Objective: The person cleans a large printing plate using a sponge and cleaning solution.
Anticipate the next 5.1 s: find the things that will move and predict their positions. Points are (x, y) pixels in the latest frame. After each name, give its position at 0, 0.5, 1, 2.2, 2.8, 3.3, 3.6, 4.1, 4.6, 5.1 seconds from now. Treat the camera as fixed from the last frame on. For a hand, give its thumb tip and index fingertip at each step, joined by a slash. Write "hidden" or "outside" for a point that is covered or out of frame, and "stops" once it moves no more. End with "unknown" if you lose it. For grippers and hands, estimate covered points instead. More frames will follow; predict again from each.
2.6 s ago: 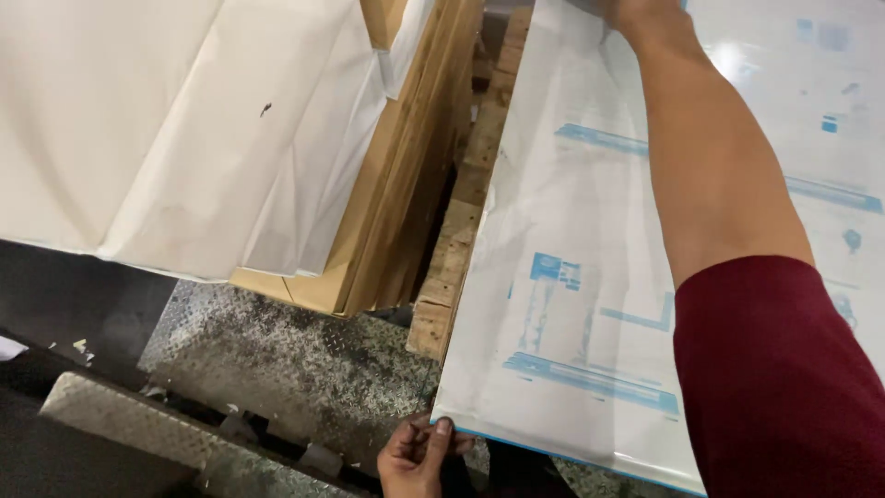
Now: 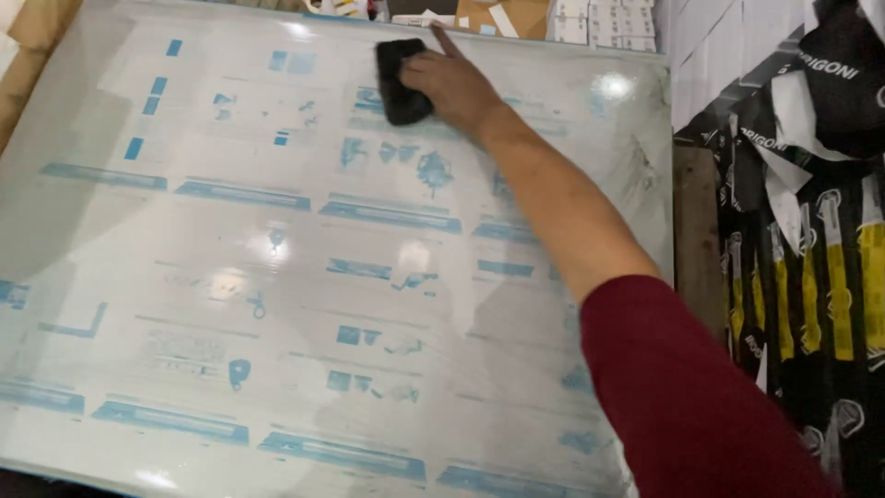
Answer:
black sponge: (402, 82) (710, 90) (629, 181) (379, 448) (671, 456) (192, 393) (296, 431) (438, 293) (608, 297) (251, 250)
right hand: (440, 98)/(415, 93) (729, 110)/(719, 80) (664, 199)/(644, 172) (370, 482)/(376, 442) (635, 463)/(661, 447) (195, 436)/(191, 400) (300, 450)/(312, 408) (425, 318)/(432, 297) (577, 308)/(589, 287) (253, 273)/(249, 249)

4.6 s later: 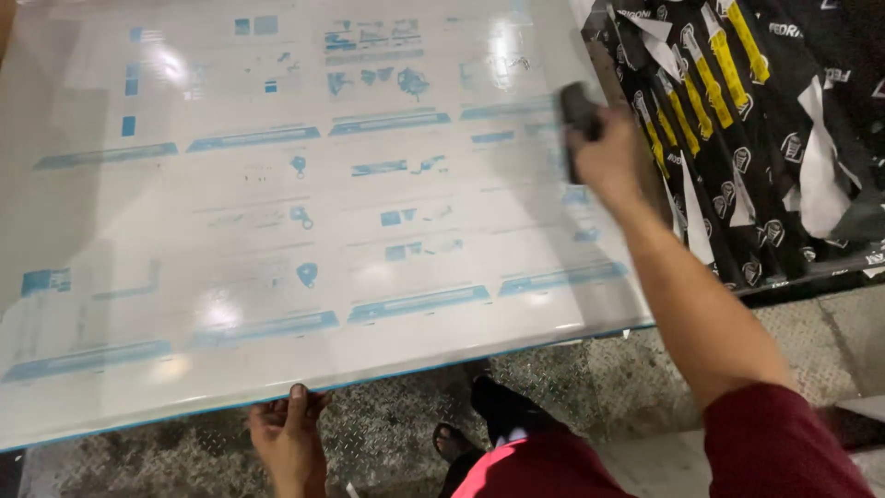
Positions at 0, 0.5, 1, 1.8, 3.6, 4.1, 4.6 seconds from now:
black sponge: (578, 122) (255, 173) (589, 44) (471, 42) (123, 66) outside (561, 60)
left hand: (294, 391)/(277, 381) (294, 395)/(274, 383) (291, 391)/(271, 379) (293, 395)/(270, 382) (288, 426)/(264, 417) unknown
right hand: (556, 140)/(560, 122) (262, 194)/(252, 174) (564, 73)/(573, 60) (464, 58)/(468, 37) (160, 63)/(128, 49) outside (586, 75)/(577, 56)

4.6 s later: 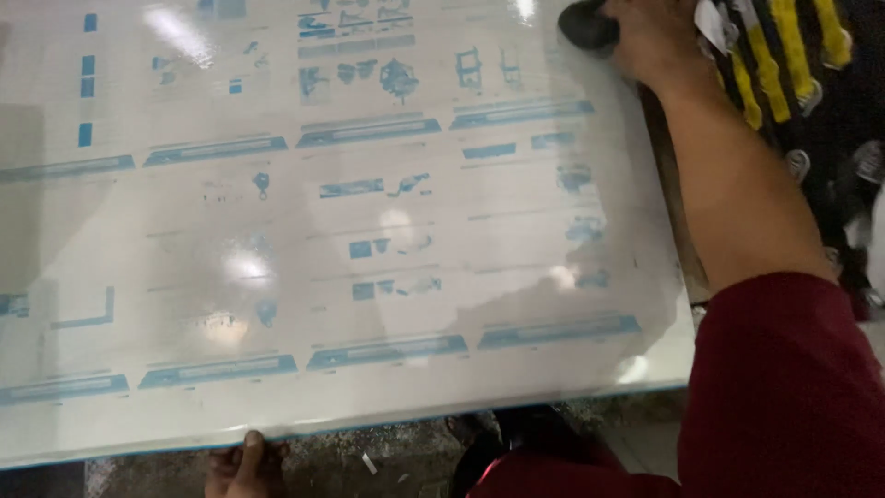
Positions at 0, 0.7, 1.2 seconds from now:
black sponge: (588, 25) (605, 459) (362, 428)
left hand: (254, 440)/(238, 432) (260, 384)/(250, 384) outside/(265, 497)
right hand: (618, 46)/(608, 20) (622, 468)/(630, 425) (357, 422)/(356, 397)

